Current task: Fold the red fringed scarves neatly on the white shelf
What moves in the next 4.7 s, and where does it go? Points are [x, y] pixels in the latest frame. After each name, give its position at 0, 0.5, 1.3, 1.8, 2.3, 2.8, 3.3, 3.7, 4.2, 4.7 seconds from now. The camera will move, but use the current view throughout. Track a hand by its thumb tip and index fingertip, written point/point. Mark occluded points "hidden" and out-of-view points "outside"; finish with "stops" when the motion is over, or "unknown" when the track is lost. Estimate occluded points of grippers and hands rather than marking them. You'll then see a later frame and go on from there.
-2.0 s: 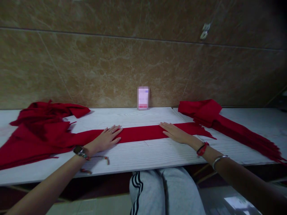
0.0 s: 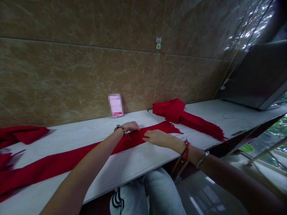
red fringed scarf: [83, 155] [82, 155] [93, 147] [92, 145] [107, 150] [108, 149] [92, 152] stops
left hand: [140, 131]/[138, 133] [140, 131]/[137, 132] [127, 103]/[126, 103] [119, 123]/[122, 120] [136, 128]/[139, 124] [136, 133]/[134, 128] [143, 139]/[142, 130] [141, 138]/[140, 131] [141, 139]/[139, 130] [140, 139]/[137, 131]
right hand: [149, 141]/[145, 141] [146, 138]/[144, 138] [127, 108]/[129, 101] [132, 110]/[128, 105] [151, 115]/[149, 110] [152, 124]/[151, 120] [147, 126]/[144, 121] [145, 129]/[142, 124] [141, 131]/[138, 126] [143, 130]/[141, 125]

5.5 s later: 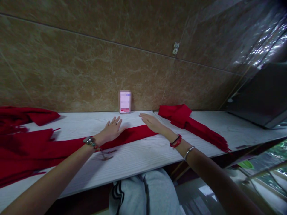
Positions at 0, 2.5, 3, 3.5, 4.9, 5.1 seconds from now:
red fringed scarf: [90, 148] hidden [108, 142] hidden [95, 143] [95, 143]
right hand: [141, 118]/[137, 116] [127, 141]/[122, 135] [116, 145]/[110, 137] [122, 149]/[116, 140] [147, 133]/[145, 126] [140, 140]/[135, 137]

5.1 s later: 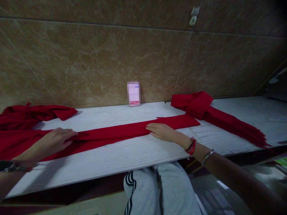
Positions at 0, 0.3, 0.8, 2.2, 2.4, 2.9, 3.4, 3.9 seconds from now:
red fringed scarf: [108, 135] [110, 136] [110, 137] [121, 133] stops
left hand: [72, 139]/[77, 135] [67, 146]/[75, 141] [58, 146]/[74, 145] [118, 139]/[121, 129] [123, 137]/[123, 127] [124, 138]/[123, 127] [115, 138]/[117, 127] [119, 136]/[120, 125]
right hand: [151, 133]/[146, 129] [157, 130]/[147, 129] [158, 132]/[147, 132] [135, 137]/[130, 129] [128, 136]/[126, 126] [166, 123]/[163, 117] [173, 122]/[170, 117] [160, 120]/[157, 112]

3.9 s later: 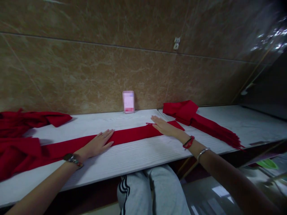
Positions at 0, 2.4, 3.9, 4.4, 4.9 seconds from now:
red fringed scarf: [117, 137] [96, 144] [98, 145] [98, 142] [98, 142]
left hand: [114, 142]/[115, 131] [16, 153]/[24, 143] [2, 179]/[25, 160] [16, 168]/[39, 153] [30, 161]/[40, 153]
right hand: [153, 125]/[150, 119] [96, 148]/[90, 145] [105, 148]/[93, 151] stops

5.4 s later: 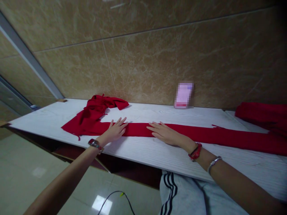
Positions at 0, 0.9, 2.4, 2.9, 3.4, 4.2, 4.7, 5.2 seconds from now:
red fringed scarf: [143, 130] [143, 130] [143, 130] [143, 130] [143, 130] [144, 127] [150, 128] [152, 129]
left hand: [125, 129]/[129, 124] [141, 127]/[143, 122] [184, 133]/[186, 127] [175, 129]/[175, 122] [175, 129]/[176, 124] [183, 125]/[182, 125] [172, 127]/[169, 125] [169, 124]/[168, 121]
right hand: [151, 134]/[145, 128] [215, 134]/[210, 126] [227, 134]/[220, 125] [218, 133]/[211, 124] [192, 139]/[185, 130] [195, 136]/[191, 135] [191, 135]/[187, 133] [178, 134]/[176, 134]

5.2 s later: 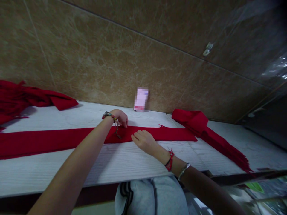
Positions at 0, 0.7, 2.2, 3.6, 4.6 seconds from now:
red fringed scarf: [110, 136] [135, 118] [124, 128] [128, 130] [134, 130]
left hand: [127, 129]/[126, 125] [163, 100]/[162, 101] [145, 130]/[148, 124] [141, 135]/[155, 131] [168, 141]/[170, 133]
right hand: [135, 139]/[133, 139] [174, 110]/[166, 104] [177, 131]/[168, 125] [184, 138]/[173, 131] [182, 134]/[177, 128]

